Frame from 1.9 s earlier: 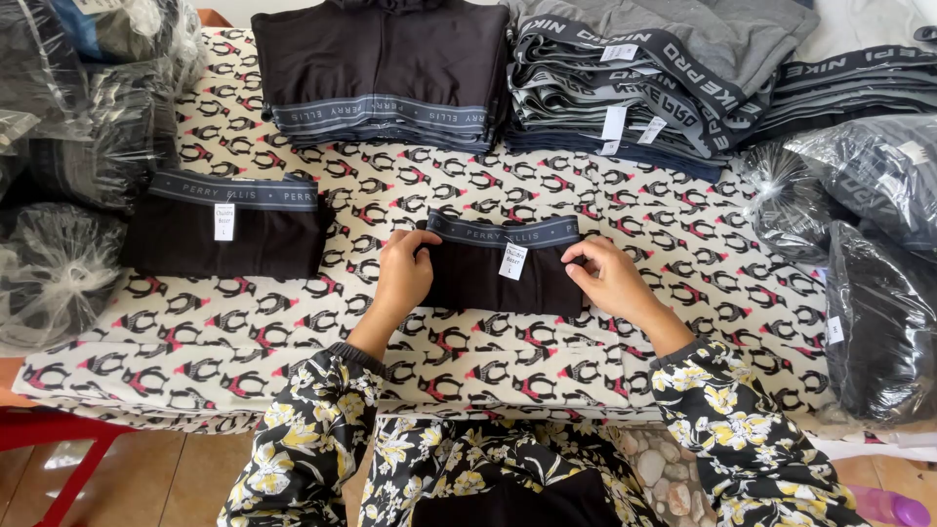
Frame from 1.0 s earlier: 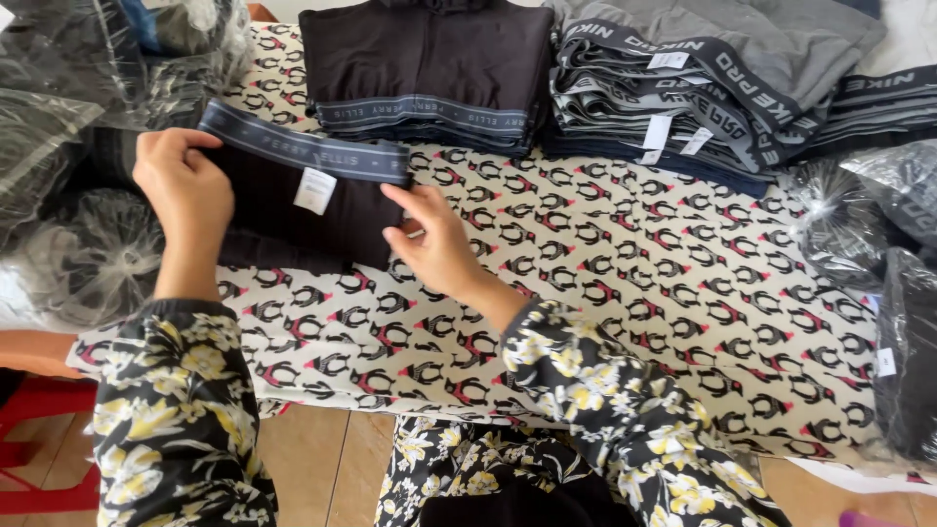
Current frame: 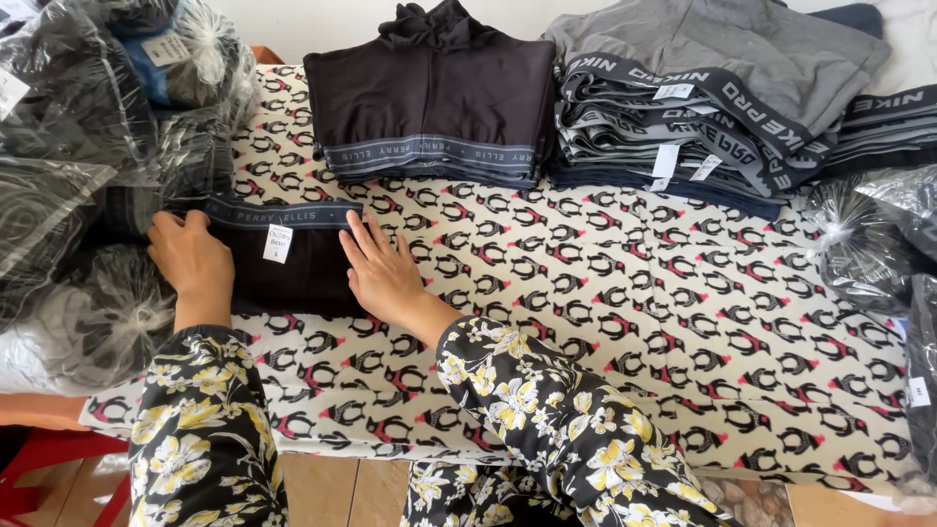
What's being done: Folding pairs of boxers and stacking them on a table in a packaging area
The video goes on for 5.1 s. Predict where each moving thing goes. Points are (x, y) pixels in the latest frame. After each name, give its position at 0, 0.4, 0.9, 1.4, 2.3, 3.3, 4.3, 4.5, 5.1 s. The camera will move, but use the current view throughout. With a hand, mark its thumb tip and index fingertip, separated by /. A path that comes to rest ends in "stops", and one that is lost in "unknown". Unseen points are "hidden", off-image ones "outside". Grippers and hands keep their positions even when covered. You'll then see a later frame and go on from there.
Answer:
black Perry Ellis boxers: (430, 94) (430, 94) (430, 94) (430, 94) (491, 166) (540, 306) (534, 295) stops
left hand: (197, 244)/(203, 230) (252, 215)/(204, 229) (267, 189)/(223, 179) (425, 194)/(413, 148) (423, 231)/(447, 214) (490, 392)/(481, 353) (525, 267)/(512, 235) stops
right hand: (350, 271)/(341, 232) (351, 271)/(348, 235) (427, 223)/(424, 200) (516, 167)/(514, 161) (628, 226)/(616, 219) (652, 402)/(650, 385) (622, 234)/(620, 219) (623, 230)/(627, 228) (627, 230)/(629, 218)

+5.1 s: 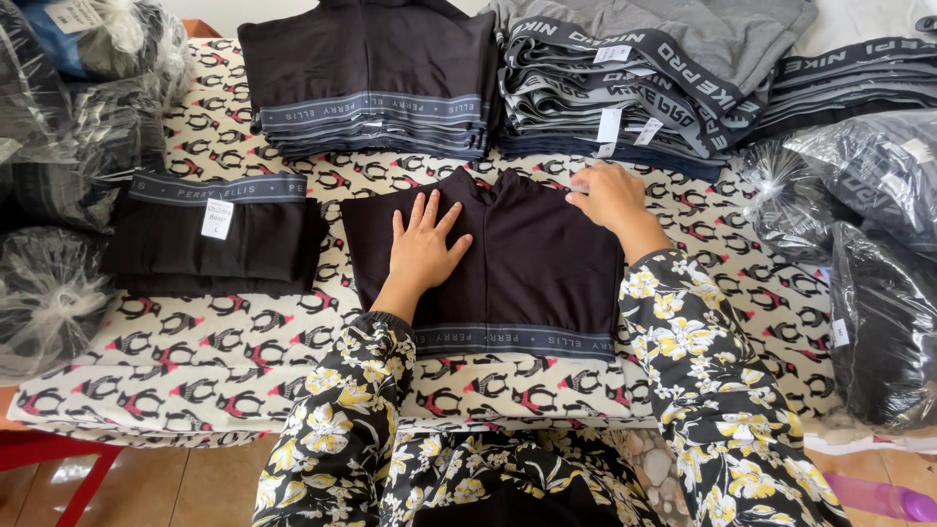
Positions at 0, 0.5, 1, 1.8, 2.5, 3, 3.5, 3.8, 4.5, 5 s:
right hand: (571, 197)/(573, 185) (496, 178)/(508, 175) (500, 186)/(506, 163) (469, 198)/(470, 196) (484, 252)/(500, 217) (524, 226)/(535, 194) (506, 304)/(514, 263) (533, 294)/(549, 254) (545, 289)/(566, 249) (533, 307)/(551, 251)

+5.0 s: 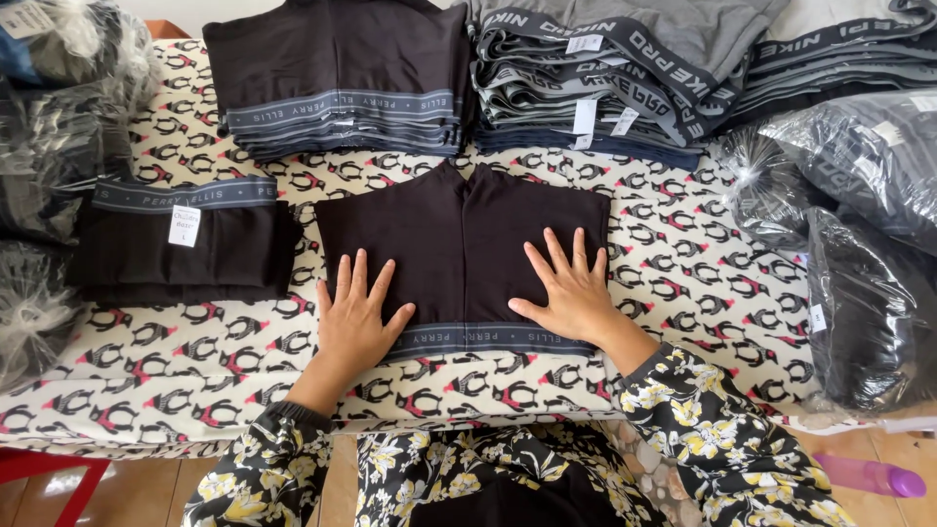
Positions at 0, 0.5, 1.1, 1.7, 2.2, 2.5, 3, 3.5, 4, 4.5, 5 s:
black Perry Ellis boxers: (464, 261) (464, 261) (464, 261) (464, 261) (465, 263) (453, 265) (447, 265) stops
left hand: (414, 305)/(391, 264) (441, 331)/(444, 285) (464, 311)/(443, 286) (605, 362)/(589, 320) (583, 336)/(586, 330) (547, 333)/(550, 323) (517, 332)/(517, 322) (536, 340)/(542, 307) (541, 351)/(546, 310) (494, 313)/(503, 311) (347, 269)/(335, 233)
right hand: (512, 304)/(530, 247) (498, 327)/(484, 289) (567, 232)/(580, 201) (586, 209)/(602, 190) (578, 195)/(590, 167) (537, 172)/(539, 159) (497, 185)/(506, 176) (498, 234)/(493, 211) (487, 230)/(495, 199) (468, 250)/(483, 226) (447, 293)/(443, 255)

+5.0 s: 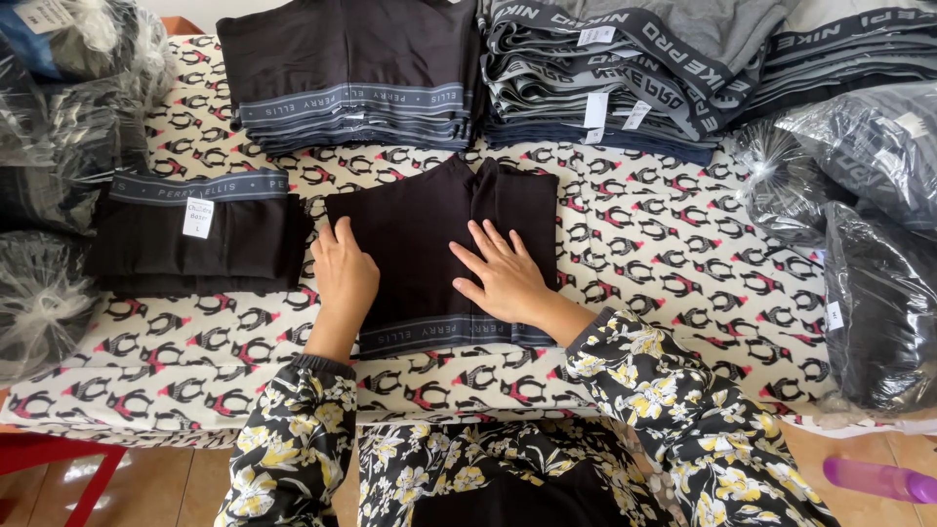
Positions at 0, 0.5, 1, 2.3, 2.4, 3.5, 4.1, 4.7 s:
black Perry Ellis boxers: (452, 256) (456, 256) (477, 253) stops
left hand: (357, 260)/(344, 224) (380, 229)/(375, 203) (454, 230)/(447, 200) (507, 291)/(481, 225) stops
right hand: (456, 283)/(452, 245) (455, 283)/(452, 249) (457, 281)/(458, 252) (513, 239)/(505, 228) (513, 250)/(509, 243) (506, 237)/(498, 208) (523, 328)/(506, 232) (502, 283)/(504, 212)

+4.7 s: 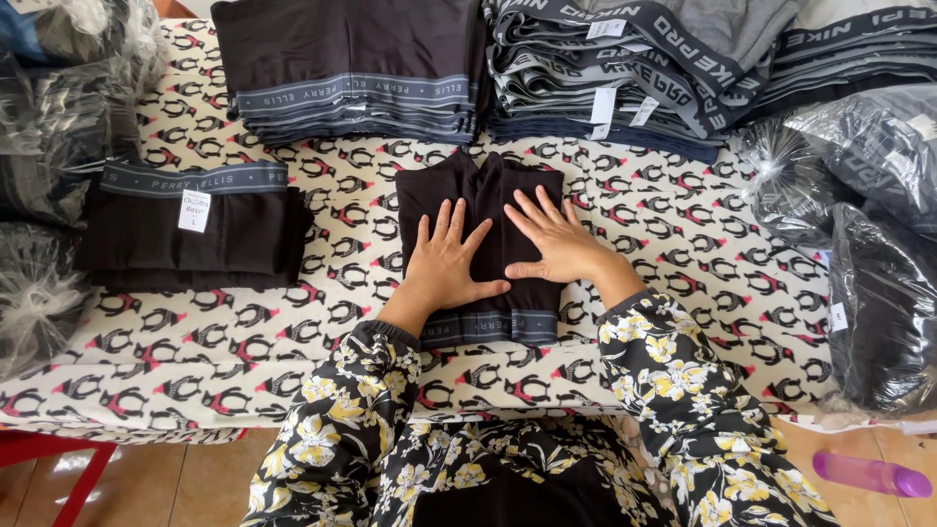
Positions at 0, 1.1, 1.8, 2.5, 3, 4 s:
black Perry Ellis boxers: (482, 250) (482, 250) (482, 250) (482, 250) (482, 250) (485, 285)
left hand: (511, 291)/(487, 222) (510, 292)/(485, 226) (505, 290)/(494, 225) (499, 260)/(478, 214) (429, 352)/(446, 305) (438, 298)/(438, 315)
right hand: (502, 279)/(504, 207) (445, 207)/(432, 187) (486, 314)/(473, 255) (502, 344)/(500, 304) (572, 336)/(529, 304) (561, 328)/(553, 332)

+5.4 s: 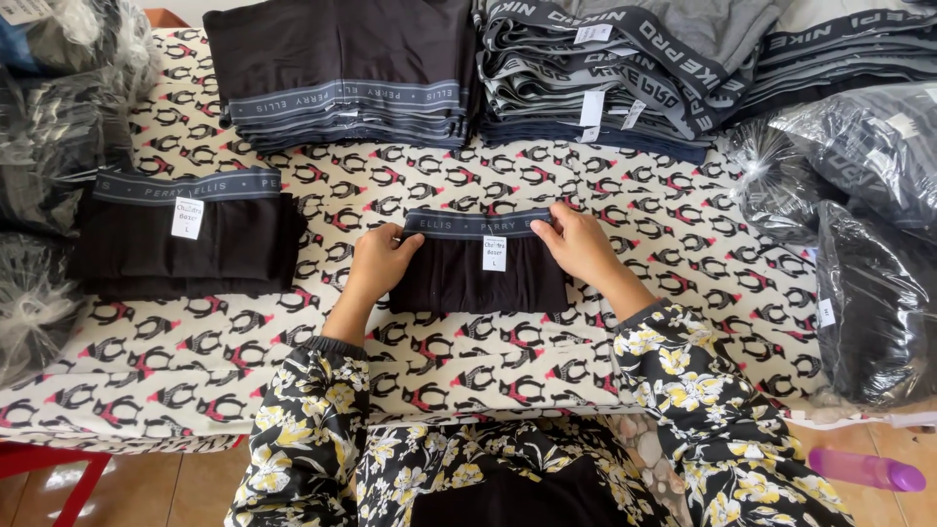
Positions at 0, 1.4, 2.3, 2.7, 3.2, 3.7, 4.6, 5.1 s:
left hand: (419, 238)/(409, 242) (401, 240)/(401, 247) (408, 244)/(397, 246) (413, 243)/(402, 243) (410, 244)/(394, 225) (468, 289)/(476, 253) (477, 296)/(479, 246) (477, 295)/(479, 256)
right hand: (535, 226)/(553, 230) (538, 228)/(553, 243) (539, 231)/(539, 219) (534, 233)/(530, 216) (522, 230)/(525, 206) (488, 279)/(488, 262) (496, 269)/(482, 234) (493, 273)/(482, 234)

